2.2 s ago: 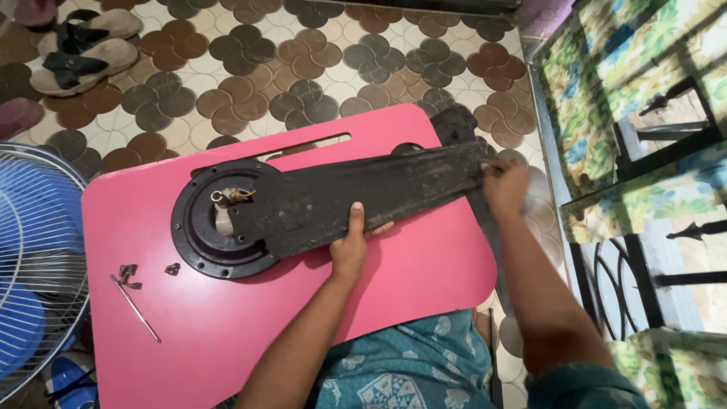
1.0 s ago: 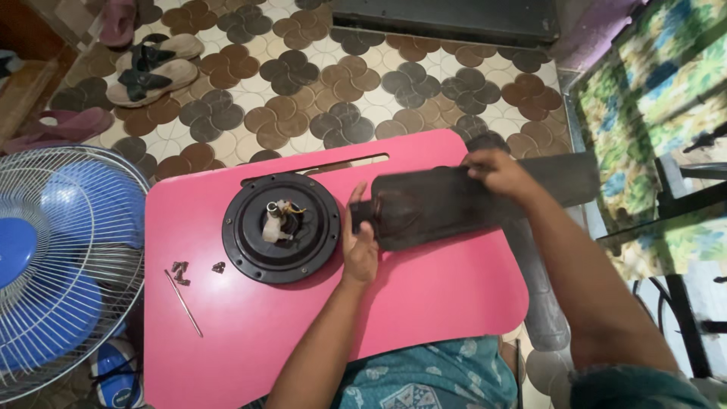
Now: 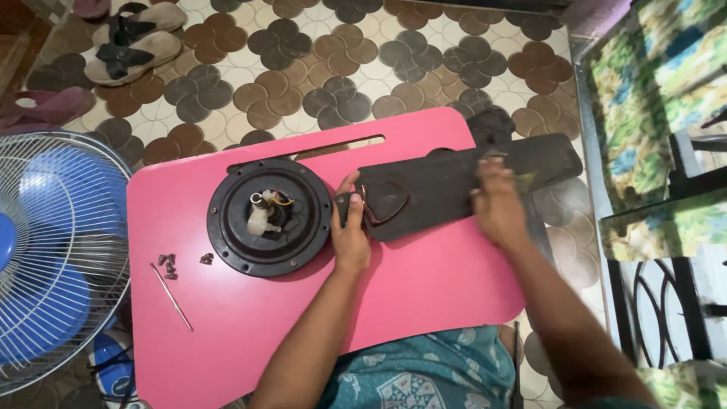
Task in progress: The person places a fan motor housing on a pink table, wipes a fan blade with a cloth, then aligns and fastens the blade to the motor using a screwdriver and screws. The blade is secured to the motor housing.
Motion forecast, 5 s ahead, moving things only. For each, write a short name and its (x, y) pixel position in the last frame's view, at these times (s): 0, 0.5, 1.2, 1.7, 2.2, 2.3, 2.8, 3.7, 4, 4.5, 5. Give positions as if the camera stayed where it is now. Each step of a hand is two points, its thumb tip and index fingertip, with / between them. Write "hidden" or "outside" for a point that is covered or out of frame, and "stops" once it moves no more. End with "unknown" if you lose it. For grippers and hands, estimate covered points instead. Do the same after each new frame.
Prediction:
black fan blade: (460, 184) (462, 184) (456, 179) (451, 184) (450, 182) (450, 183) (459, 184) (455, 185) (440, 182) (432, 191) (433, 192)
green patterned cloth: (505, 176) (413, 199) (400, 226) (512, 175) (466, 181) (491, 171) (408, 180) (453, 179) (438, 192) (413, 214) (416, 190)
left hand: (355, 197)/(356, 176) (352, 197)/(349, 170) (349, 197)/(351, 176) (347, 198)/(350, 178) (346, 200)/(349, 180) (346, 199)/(349, 179) (350, 201)/(349, 180) (358, 204)/(353, 176) (404, 232)/(396, 199) (377, 213)/(391, 203) (386, 215)/(396, 206)
right hand: (477, 190)/(482, 158) (389, 232)/(383, 226) (389, 250)/(381, 232) (515, 159)/(521, 151) (470, 187)/(457, 174) (489, 179)/(483, 155) (415, 182)/(393, 171) (449, 194)/(449, 164) (435, 211)/(424, 169) (432, 218)/(420, 186) (438, 202)/(413, 170)

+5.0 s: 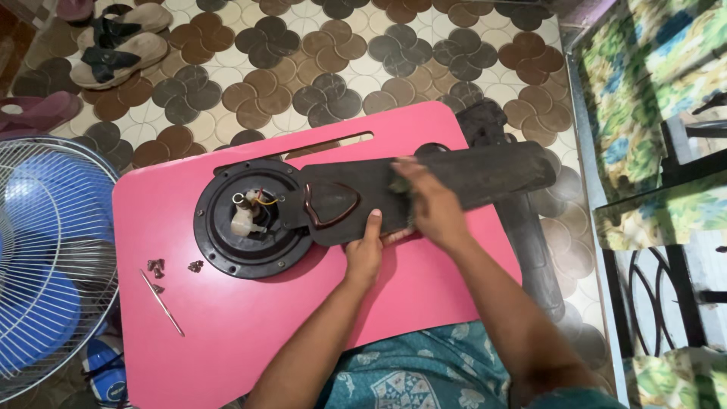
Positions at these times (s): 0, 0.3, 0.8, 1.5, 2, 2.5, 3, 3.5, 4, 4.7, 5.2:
black fan blade: (423, 189) (424, 189) (412, 188) (383, 201) (382, 204) (380, 202) (407, 186) (455, 183) (428, 191) (430, 191) (434, 215)
green patterned cloth: (404, 187) (409, 190) (413, 197) (488, 197) (439, 197) (427, 195) (503, 182) (492, 184) (375, 150) (548, 192) (407, 180)
left hand: (375, 214)/(386, 204) (375, 216)/(381, 202) (370, 210)/(379, 204) (367, 215)/(373, 206) (363, 218)/(372, 208) (374, 222)/(369, 202) (378, 199)/(384, 185) (334, 216)/(374, 158) (341, 196)/(374, 179) (344, 195)/(384, 179) (381, 212)/(401, 204)
right hand: (426, 199)/(400, 167) (436, 193)/(395, 166) (423, 219)/(410, 180) (485, 200)/(487, 164) (457, 210)/(434, 187) (449, 197)/(425, 172) (516, 161)/(484, 131) (469, 216)/(459, 193) (366, 225)/(361, 173) (563, 166)/(563, 158) (393, 181)/(401, 163)

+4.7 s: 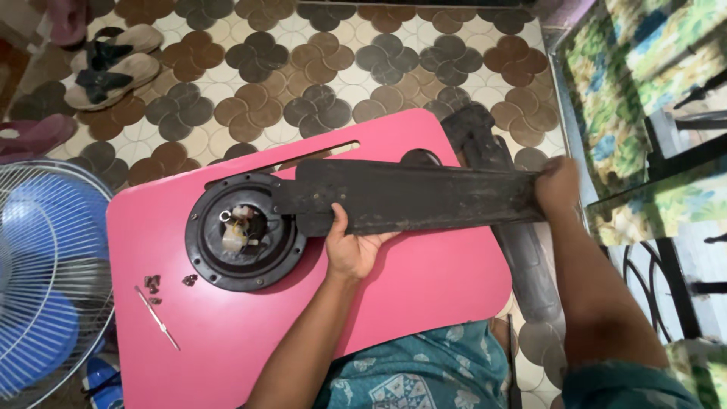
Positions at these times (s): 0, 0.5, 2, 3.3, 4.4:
black fan blade: (418, 197) (423, 220) (413, 252) (422, 251) (434, 264)
green patterned cloth: (534, 193) (392, 188) (237, 312) (147, 370) (147, 370)
left hand: (332, 203)/(372, 185) (370, 219)/(390, 210) (279, 299)/(272, 288) (197, 273)/(198, 267) (262, 283)/(264, 252)
right hand: (549, 166)/(549, 159) (381, 188)/(388, 170) (292, 308)/(283, 288) (316, 253)/(316, 219) (322, 263)/(322, 230)

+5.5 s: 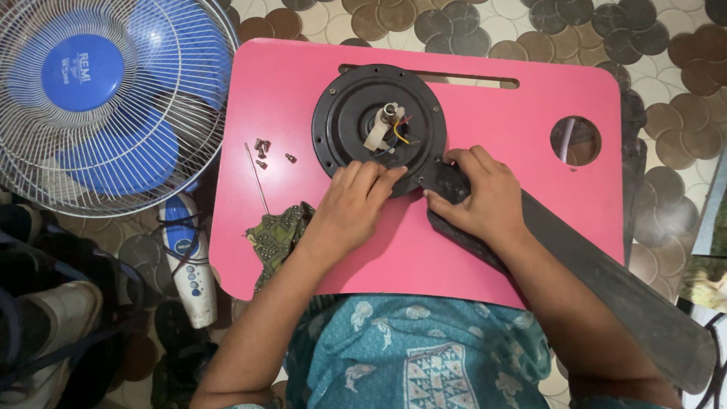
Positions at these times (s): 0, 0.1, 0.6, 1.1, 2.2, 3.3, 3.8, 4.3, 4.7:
black fan blade: (570, 270) (570, 269) (577, 267) (571, 264) (549, 275) (500, 267) (496, 267) (500, 267) (507, 270)
left hand: (380, 198)/(399, 166) (381, 197)/(403, 170) (418, 171)/(427, 155) (434, 172)/(437, 153) (449, 231)/(451, 221) (448, 228)/(451, 223) (448, 228)/(450, 231) (449, 227)/(450, 223) (450, 225)/(450, 220)
right hand: (430, 198)/(449, 160) (429, 196)/(450, 159) (433, 188)/(445, 155) (437, 179)/(440, 170) (461, 166)/(460, 156) (453, 163)/(446, 155) (447, 160)/(448, 155) (451, 169)/(443, 167) (450, 169)/(441, 162)

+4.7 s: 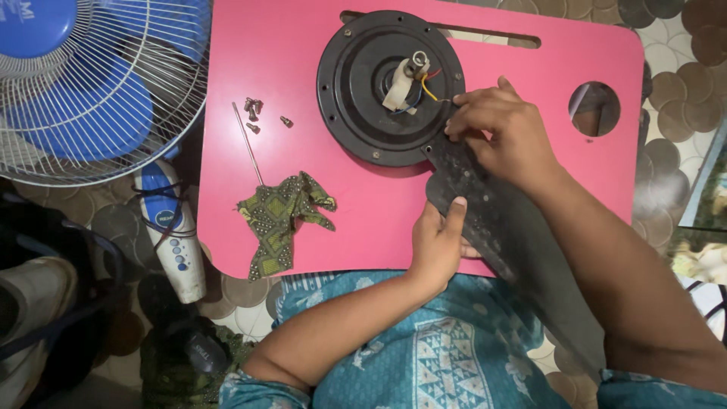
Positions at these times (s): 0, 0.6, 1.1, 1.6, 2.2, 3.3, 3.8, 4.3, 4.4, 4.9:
thin metal screwdriver: (248, 143) (248, 143) (248, 143) (248, 143) (248, 143) (248, 143) (248, 143) (236, 138) (230, 141) (220, 138)
right hand: (465, 139)/(457, 131) (456, 136)/(457, 125) (454, 137)/(457, 125) (444, 137)/(457, 120) (450, 143)/(458, 120) (452, 137)/(454, 123) (286, 180)/(280, 166) (259, 164)/(269, 152) (252, 167)/(266, 154) (247, 154)/(247, 150)

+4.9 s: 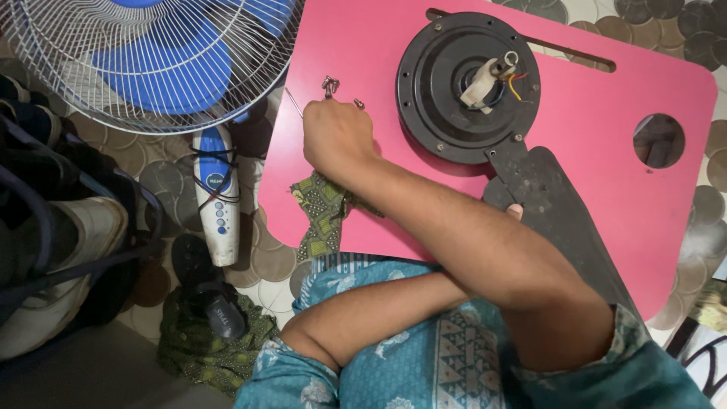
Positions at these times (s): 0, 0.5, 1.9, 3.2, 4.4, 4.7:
thin metal screwdriver: (302, 116) (295, 119) (603, 142) (590, 138) stops
right hand: (322, 136)/(322, 133) (311, 136)/(315, 128) (573, 161)/(562, 149) (567, 154)/(569, 149) (557, 160)/(548, 146) (565, 164)/(561, 155)

